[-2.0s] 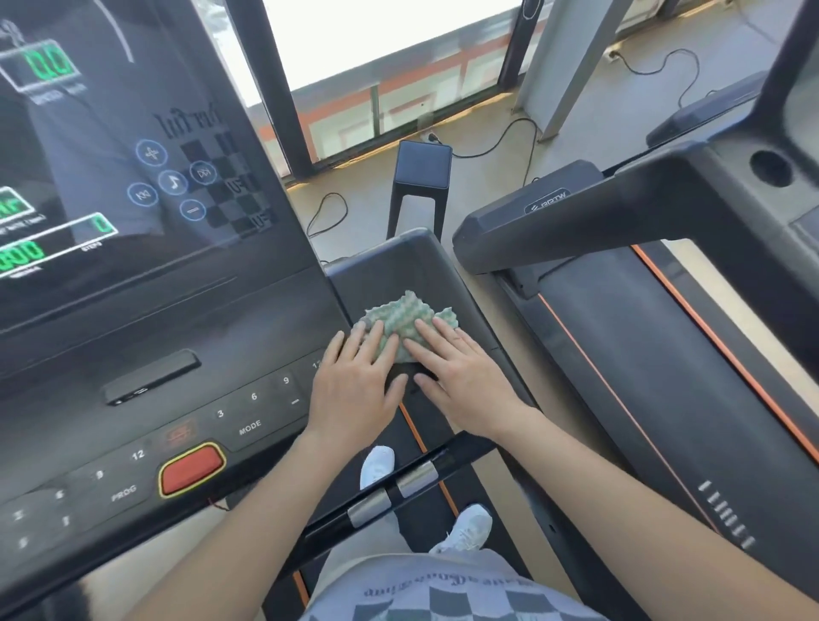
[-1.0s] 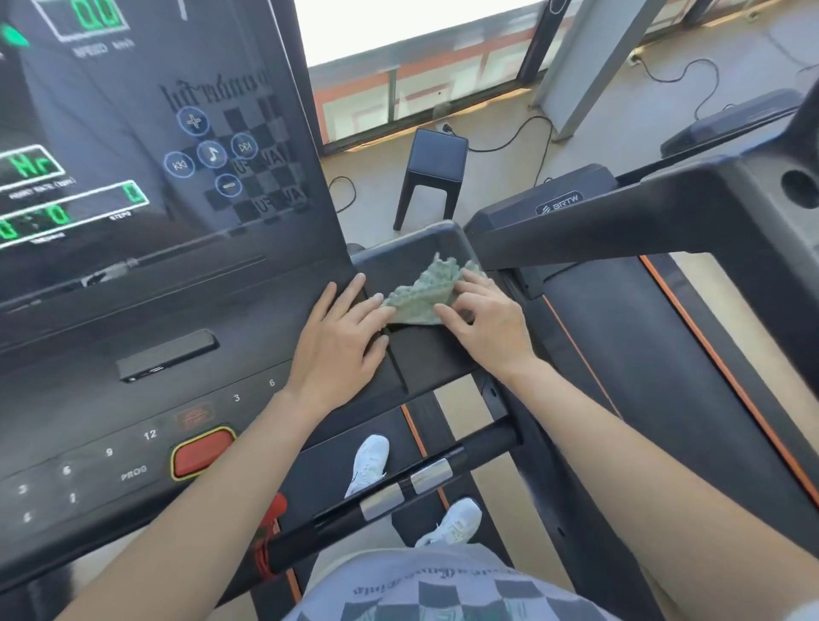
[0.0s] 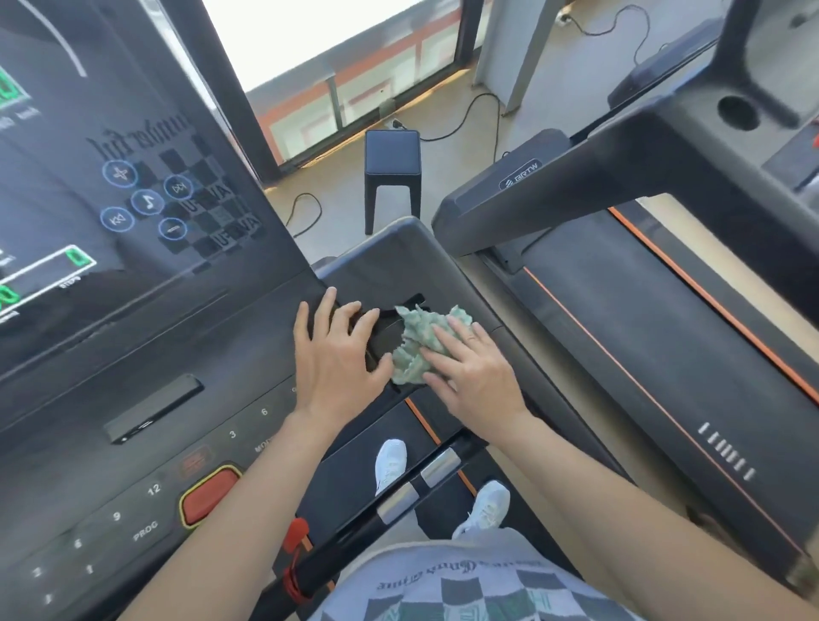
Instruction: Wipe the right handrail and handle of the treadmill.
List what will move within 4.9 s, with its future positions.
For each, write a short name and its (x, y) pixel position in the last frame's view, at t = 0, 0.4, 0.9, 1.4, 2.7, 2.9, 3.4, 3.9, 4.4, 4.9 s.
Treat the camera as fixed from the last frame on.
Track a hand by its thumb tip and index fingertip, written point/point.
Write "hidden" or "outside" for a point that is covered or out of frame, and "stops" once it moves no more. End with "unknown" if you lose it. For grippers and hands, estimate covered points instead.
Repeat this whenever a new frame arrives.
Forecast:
green striped cleaning cloth: (426, 339) (445, 272) (465, 275) (482, 300) (516, 367) (537, 398) (605, 482) (684, 574) outside outside
left hand: (383, 352)/(368, 316) (393, 356)/(370, 317) (441, 337)/(405, 279) (469, 303)/(486, 279) (502, 386)/(519, 348) (523, 418)/(556, 380) (578, 501)/(616, 464) (628, 576)/(683, 555) outside outside
right hand: (430, 369)/(428, 349) (444, 302)/(456, 262) (482, 265)/(472, 287) (468, 319)/(482, 279) (527, 389)/(532, 359) (560, 433)/(563, 387) (633, 491)/(631, 475) (687, 595)/(714, 583) outside outside

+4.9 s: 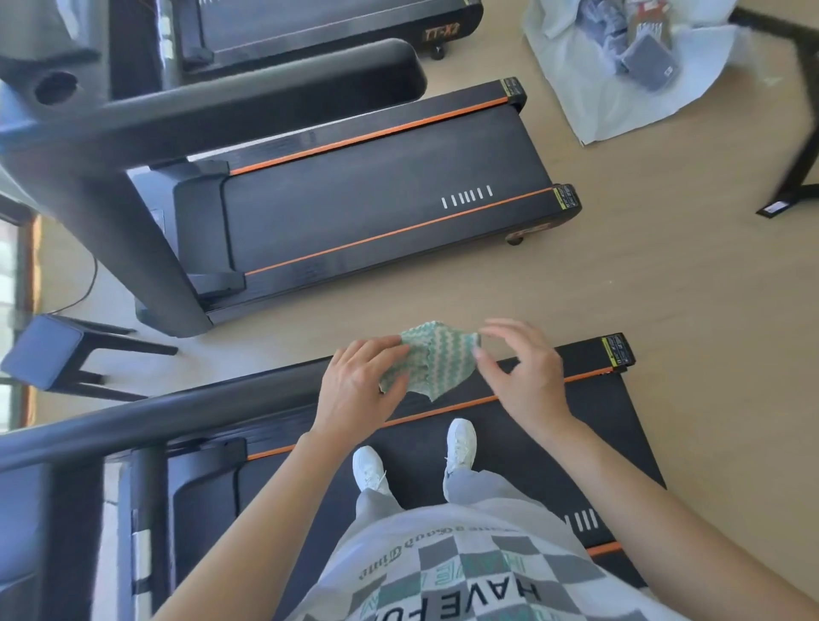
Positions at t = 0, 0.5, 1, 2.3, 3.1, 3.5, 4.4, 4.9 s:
green striped cleaning cloth: (434, 359) (438, 362) (425, 363) (366, 377) (183, 420) (233, 414) (296, 428) (356, 414)
left hand: (399, 371)/(403, 350) (402, 375)/(401, 352) (416, 391)/(410, 340) (360, 408)/(345, 354) (178, 443)/(166, 395) (200, 453)/(199, 440) (255, 431)/(268, 426) (330, 408)/(338, 410)
right hand: (482, 349)/(486, 333) (495, 376)/(497, 373) (442, 382)/(440, 336) (383, 398)/(377, 349) (200, 440)/(181, 388) (280, 407)/(261, 405) (324, 415)/(320, 416) (386, 393)/(382, 397)

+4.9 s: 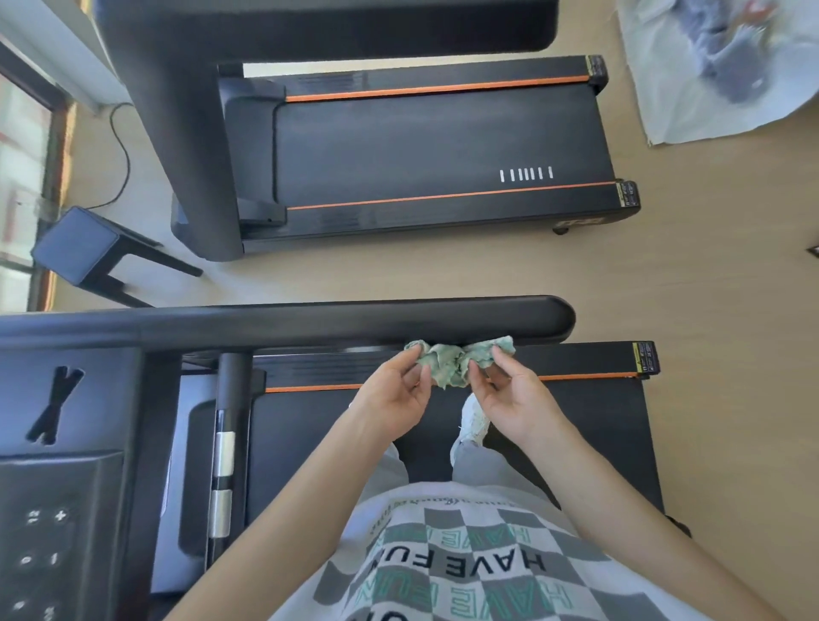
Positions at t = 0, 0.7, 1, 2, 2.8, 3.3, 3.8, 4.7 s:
green striped cleaning cloth: (450, 361) (458, 361) (483, 359) (508, 360) (459, 359) (461, 360) (375, 366) (347, 367)
left hand: (427, 349)/(433, 353) (422, 349)/(426, 354) (450, 349)/(452, 355) (477, 346)/(483, 346) (429, 350)/(434, 347) (425, 351)/(433, 356) (340, 356)/(350, 350) (309, 352)/(324, 348)
right hand: (484, 346)/(478, 349) (490, 345)/(490, 349) (513, 343)/(507, 348) (540, 344)/(536, 344) (487, 346)/(481, 349) (499, 342)/(492, 343) (406, 353)/(405, 350) (382, 354)/(380, 354)

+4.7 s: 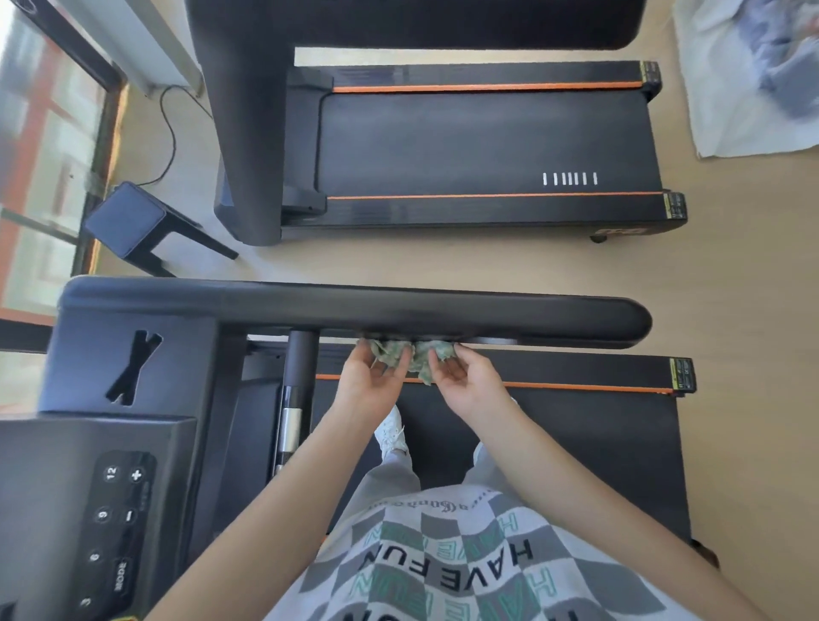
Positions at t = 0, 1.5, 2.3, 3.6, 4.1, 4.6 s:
green striped cleaning cloth: (411, 355) (555, 376) (565, 376) (606, 355) (493, 352) (392, 350)
left hand: (374, 337)/(386, 335) (527, 363)/(528, 359) (523, 369)/(538, 352) (483, 334)/(488, 296) (404, 318)/(400, 284) (323, 316)/(320, 285)
right hand: (448, 344)/(447, 344) (597, 384)/(592, 382) (583, 381)/(570, 368) (665, 356)/(606, 339) (543, 348)/(492, 342) (435, 347)/(391, 343)

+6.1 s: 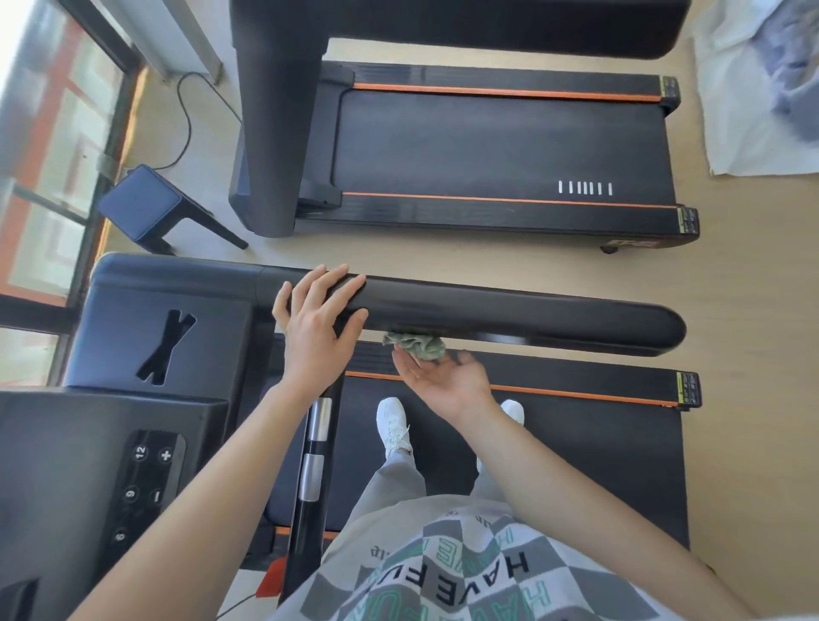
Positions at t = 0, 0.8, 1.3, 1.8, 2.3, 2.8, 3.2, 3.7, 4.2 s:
green striped cleaning cloth: (417, 344) (600, 297) (493, 284) (449, 276) (438, 277) (441, 279) (396, 268) (418, 270) (456, 274)
left hand: (357, 308)/(356, 278) (446, 317)/(436, 291) (449, 318)/(435, 290) (423, 300)/(410, 280) (382, 293)/(365, 276) (378, 294)/(360, 276) (381, 290)/(373, 243) (403, 268)/(402, 276) (437, 274)/(442, 282)
right hand: (455, 349)/(415, 338) (597, 320)/(597, 299) (505, 305)/(486, 282) (464, 286)/(447, 282) (452, 283)/(436, 282) (456, 287)/(443, 287) (409, 294)/(392, 279) (432, 291)/(413, 277) (479, 286)/(463, 282)

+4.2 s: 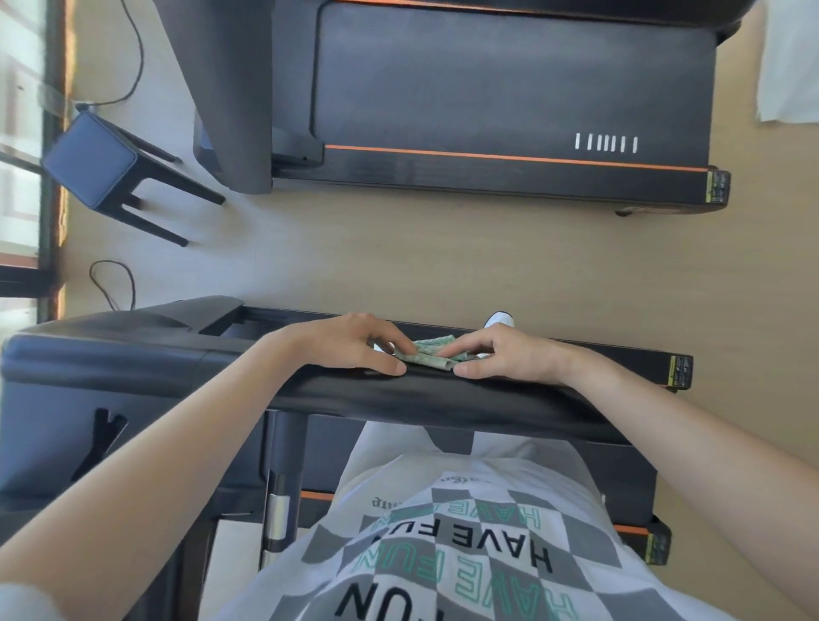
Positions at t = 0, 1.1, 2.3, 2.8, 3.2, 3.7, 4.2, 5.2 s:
green striped cleaning cloth: (429, 352) (536, 367) (490, 358) (326, 341) (217, 329) (200, 326) (318, 342) (595, 380)
left hand: (404, 367)/(413, 355) (501, 379)/(509, 373) (458, 366)/(465, 367) (302, 344)/(306, 343) (188, 329)/(193, 333) (173, 327)/(178, 332) (300, 341)/(294, 355) (581, 384)/(582, 382)
right hand: (454, 369)/(438, 358) (563, 358)/(547, 376) (513, 365)/(500, 374) (361, 358)/(335, 350) (259, 338)/(241, 339) (225, 320)/(217, 330) (352, 340)/(339, 346) (617, 380)/(603, 381)

